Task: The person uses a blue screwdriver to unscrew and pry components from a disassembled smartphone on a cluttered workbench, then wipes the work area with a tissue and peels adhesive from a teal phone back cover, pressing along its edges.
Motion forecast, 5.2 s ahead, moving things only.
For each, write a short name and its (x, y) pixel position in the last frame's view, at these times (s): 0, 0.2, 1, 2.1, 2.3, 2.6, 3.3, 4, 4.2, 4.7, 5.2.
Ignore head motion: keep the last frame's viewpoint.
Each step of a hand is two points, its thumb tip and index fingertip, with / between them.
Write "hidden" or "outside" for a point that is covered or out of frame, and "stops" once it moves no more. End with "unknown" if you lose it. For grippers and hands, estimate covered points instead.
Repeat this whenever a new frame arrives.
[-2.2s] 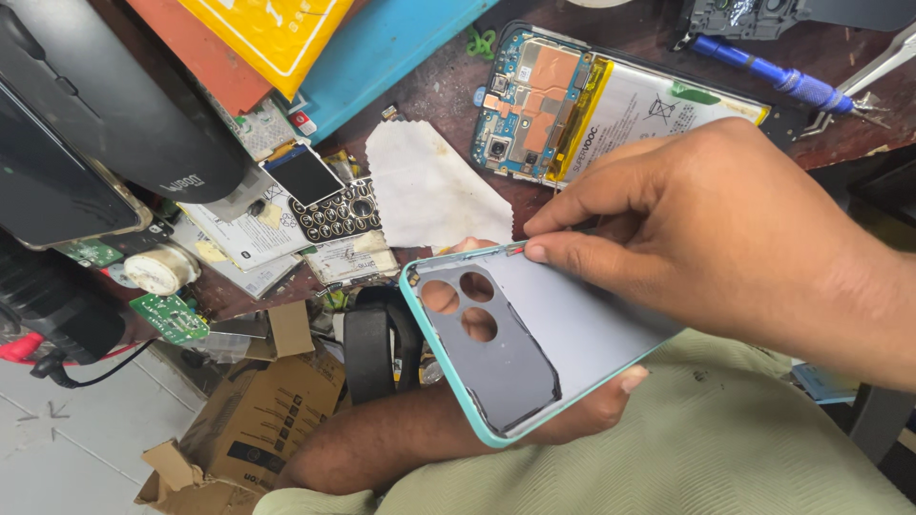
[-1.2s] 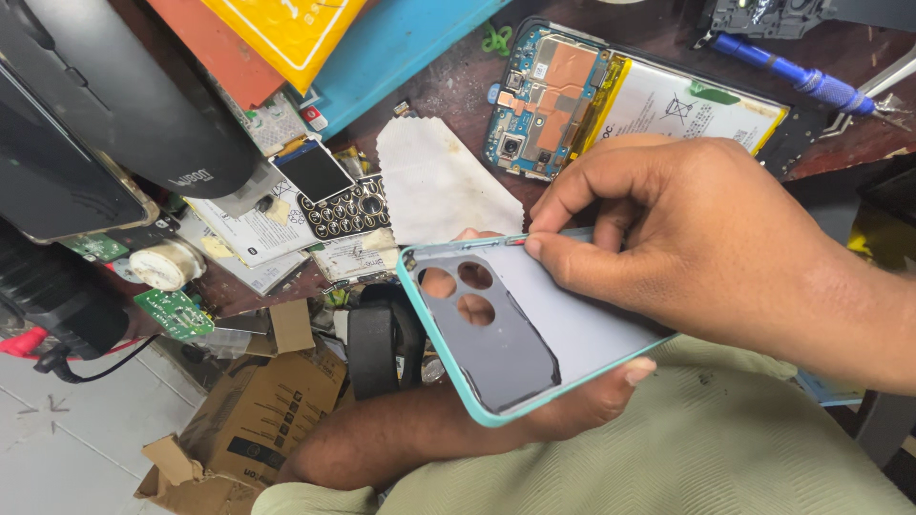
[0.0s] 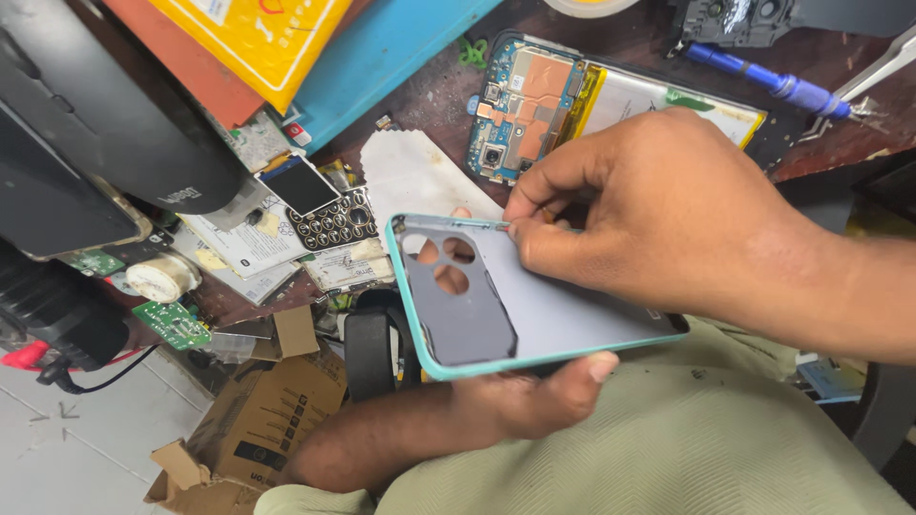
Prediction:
teal phone back cover: (527, 298) (525, 277) (525, 277) (527, 258) (521, 253) (516, 250) (537, 252) (544, 257) stops
black motherboard cover with camera lenses: (734, 17) (734, 17) (734, 17) (734, 17) (734, 17) outside outside (527, 120) stops
left hand: (608, 373)/(563, 249) (586, 349)/(527, 233) (592, 345)/(489, 210) (577, 322)/(395, 210) (566, 313)/(379, 199) (560, 304)/(382, 197) (582, 311)/(411, 201) (597, 322)/(429, 211) (598, 324)/(431, 210) (601, 328)/(436, 213) (602, 326)/(439, 213)
right hand: (525, 238)/(531, 226) (526, 226)/(529, 207) (525, 225)/(543, 202) outside outside (811, 37)/outside outside (549, 99)/outside (546, 97)/outside (547, 119)/(533, 37) (551, 122)/(548, 60)

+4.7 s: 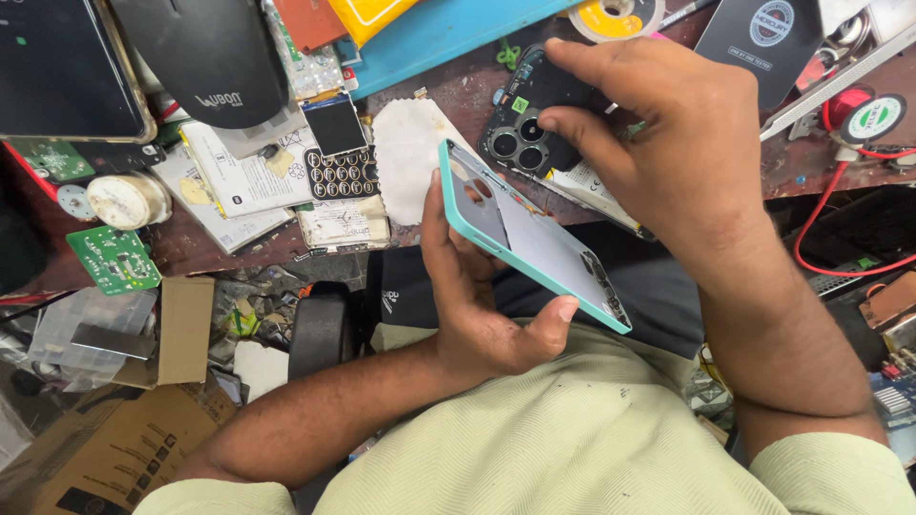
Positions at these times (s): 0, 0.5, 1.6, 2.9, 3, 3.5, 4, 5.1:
blue screwdriver: hidden hidden hidden hidden hidden (686, 124) (774, 99) outside
left hand: (568, 307)/(437, 190) (569, 306)/(440, 191) (564, 306)/(448, 190) (557, 302)/(439, 194) (555, 300)/(438, 195) (552, 296)/(442, 195) (548, 296)/(443, 195) (555, 291)/(407, 156)
right hand: (551, 121)/(560, 50) (554, 124)/(568, 70) (522, 171)/(561, 61) (527, 176)/(558, 73) (573, 160)/(603, 79) (684, 154)/(707, 116) (794, 113)/(774, 96) outside/(885, 183)

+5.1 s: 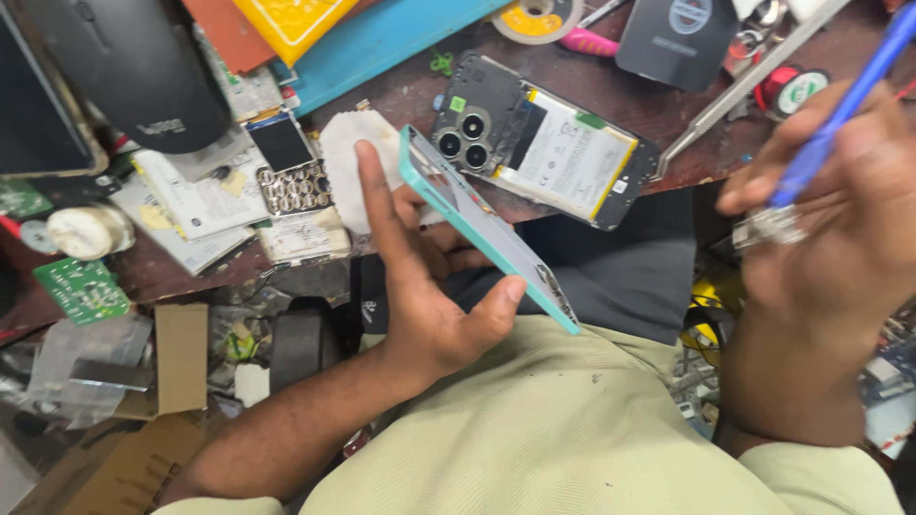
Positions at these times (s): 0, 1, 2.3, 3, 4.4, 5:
blue screwdriver: (842, 117) (646, 241) (686, 76) (715, 129) (709, 143) (693, 155)
left hand: (513, 287)/(359, 167) (508, 276)/(364, 170) (595, 232)/(563, 206) (597, 234)/(570, 194) (576, 227)/(552, 219) (560, 219)/(543, 216)
right hand: (868, 149)/(821, 155) (588, 282)/(599, 261) (720, 91)/outside (686, 150)/(841, 98) (697, 163)/(801, 106) (675, 175)/(792, 109)

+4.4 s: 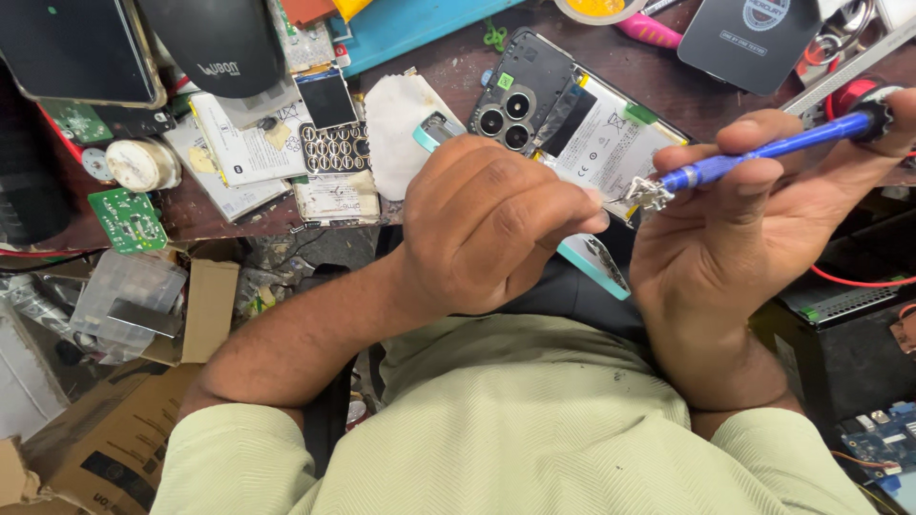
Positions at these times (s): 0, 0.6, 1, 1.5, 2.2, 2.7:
blue screwdriver: (766, 152) (747, 163) (778, 144) (666, 124) (605, 165) (585, 176)
left hand: (611, 215)/(586, 201) (594, 206)/(577, 198) (611, 252)/(571, 176) (505, 205)/(488, 240) (506, 194)/(481, 238) (507, 195)/(482, 237)
right hand: (750, 170)/(876, 123) (724, 181)/(865, 124) (755, 167)/(897, 105) (635, 149)/(811, 89) (590, 152)/(670, 112) (575, 160)/(622, 145)

